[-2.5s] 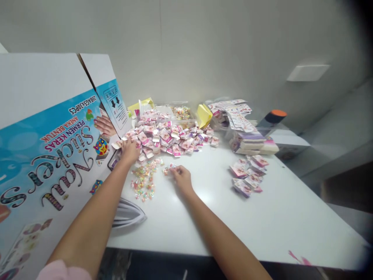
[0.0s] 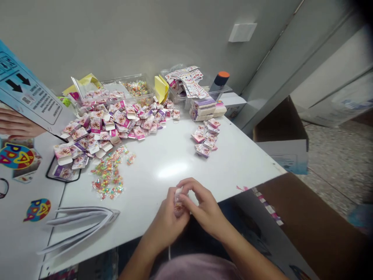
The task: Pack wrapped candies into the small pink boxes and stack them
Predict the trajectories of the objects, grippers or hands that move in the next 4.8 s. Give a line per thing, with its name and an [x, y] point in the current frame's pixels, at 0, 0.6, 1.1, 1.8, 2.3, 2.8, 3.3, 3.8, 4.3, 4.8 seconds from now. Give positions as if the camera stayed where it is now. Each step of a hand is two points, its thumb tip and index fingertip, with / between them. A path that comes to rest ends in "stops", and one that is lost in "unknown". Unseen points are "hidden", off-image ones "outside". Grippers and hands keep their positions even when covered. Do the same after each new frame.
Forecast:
small pink box: [178, 207] [173, 206] [175, 202] [166, 199] [167, 211] [172, 211] [175, 210] [176, 213] [172, 218] [167, 212]
left hand: [190, 204]/[187, 194] [170, 194]/[178, 194] [173, 189]/[180, 198] [168, 191]/[172, 193] [153, 185]/[175, 190] [160, 187]/[175, 192] [168, 187]/[180, 191] [172, 189]/[179, 194] [175, 218]/[175, 207] [158, 217]/[159, 207]
right hand: [183, 195]/[182, 198] [172, 218]/[170, 208] [174, 201]/[172, 197] [179, 206]/[170, 192] [175, 209]/[164, 203] [170, 201]/[171, 205] [174, 200]/[178, 206] [183, 204]/[179, 204] [183, 213]/[179, 206] [166, 210]/[164, 200]

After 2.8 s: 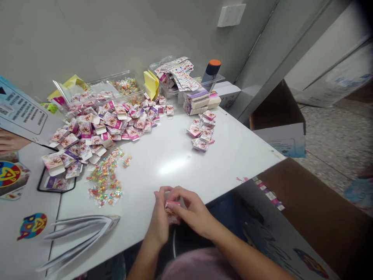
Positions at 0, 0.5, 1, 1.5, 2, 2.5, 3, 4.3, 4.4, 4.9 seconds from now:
small pink box: [173, 212] [176, 211] [178, 214] [174, 219] [170, 213] [214, 132] [220, 143] stops
nail sticker sheet: hidden hidden hidden hidden hidden hidden hidden [154, 221] [156, 223] [163, 222]
left hand: [157, 190]/[174, 193] [165, 190]/[178, 192] [169, 192]/[177, 195] [175, 221]/[174, 210] [158, 221]/[159, 210] [162, 212]/[164, 213] outside/[174, 278] [154, 221]/[152, 210] [155, 222]/[157, 217] [156, 217]/[160, 224]
right hand: [168, 204]/[171, 207] [172, 204]/[177, 208] [182, 206]/[178, 206] [183, 216]/[177, 210] [166, 214]/[162, 203] [197, 127]/[203, 121] [104, 254]/[107, 223] [158, 224]/[167, 233] [158, 226]/[169, 235] [157, 220]/[159, 223]

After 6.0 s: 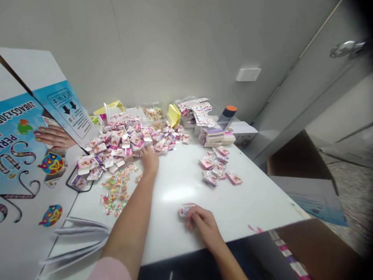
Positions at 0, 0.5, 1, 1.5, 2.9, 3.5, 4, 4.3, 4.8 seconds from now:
nail sticker sheet: [186, 210] [199, 198] hidden hidden hidden hidden hidden hidden hidden
small pink box: hidden [167, 175] [173, 191] [158, 174] [181, 190] [179, 194] [185, 197] [187, 200] [203, 183]
left hand: [155, 154]/[152, 148] [167, 173]/[167, 175] [176, 193]/[171, 188] [166, 173]/[161, 170] [181, 180]/[188, 190] [171, 170]/[186, 184] [179, 173]/[191, 189] [185, 178]/[194, 193] [183, 180]/[191, 179]
right hand: [189, 211]/[187, 220] [202, 202]/[199, 199] unknown

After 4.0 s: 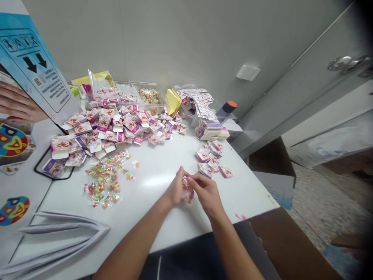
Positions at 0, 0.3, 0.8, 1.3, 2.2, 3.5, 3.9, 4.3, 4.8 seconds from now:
small pink box: [187, 190] [189, 193] [203, 175] hidden hidden hidden hidden hidden hidden
nail sticker sheet: hidden hidden hidden hidden [176, 210] [181, 182] [183, 178] [183, 177] [194, 174]
left hand: [182, 165]/[192, 182] [189, 170]/[195, 186] [186, 172]/[190, 171] [185, 176]/[184, 173] unknown
right hand: [188, 179]/[186, 183] [190, 186]/[189, 190] [205, 170]/[202, 167] [184, 180]/[181, 180] [191, 171]/[189, 169] [180, 180]/[181, 185] [186, 178]/[181, 172] [187, 174]/[183, 171] [191, 174]/[192, 166]

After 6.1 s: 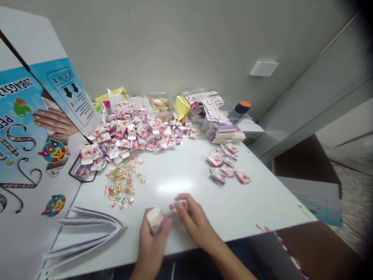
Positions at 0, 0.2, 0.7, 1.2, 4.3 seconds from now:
nail sticker sheet: [178, 205] [191, 212] [191, 216] hidden hidden
small pink box: [155, 219] [175, 218] [191, 232] [190, 236] [185, 241]
left hand: [168, 217]/[162, 214] [184, 220]/[180, 217] [194, 228]/[195, 235] [182, 218]/[189, 221] unknown
right hand: [179, 202]/[175, 199] [192, 208]/[188, 204] [190, 221]/[187, 204] [190, 236]/[182, 233] [184, 228]/[179, 232]

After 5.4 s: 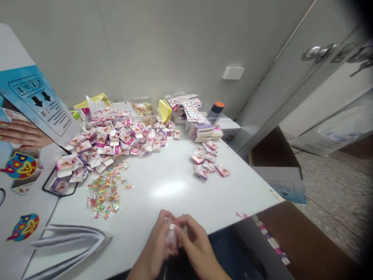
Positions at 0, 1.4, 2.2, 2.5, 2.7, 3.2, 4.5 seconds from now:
small pink box: [171, 238] [210, 183] [201, 172] stops
nail sticker sheet: hidden hidden [110, 239] [150, 245] [166, 243] [173, 233] [141, 194]
left hand: [171, 213]/[173, 221] [176, 221]/[177, 213] outside/[116, 276] [138, 248]/[142, 237] [155, 217]/[166, 232] [167, 222]/[167, 231] [87, 164]/[85, 162]
right hand: [176, 227]/[173, 228] [213, 179]/[212, 175] [107, 246]/[110, 244] [161, 240]/[158, 241] [178, 256]/[164, 243] [171, 235]/[164, 229] [139, 200]/[139, 203]

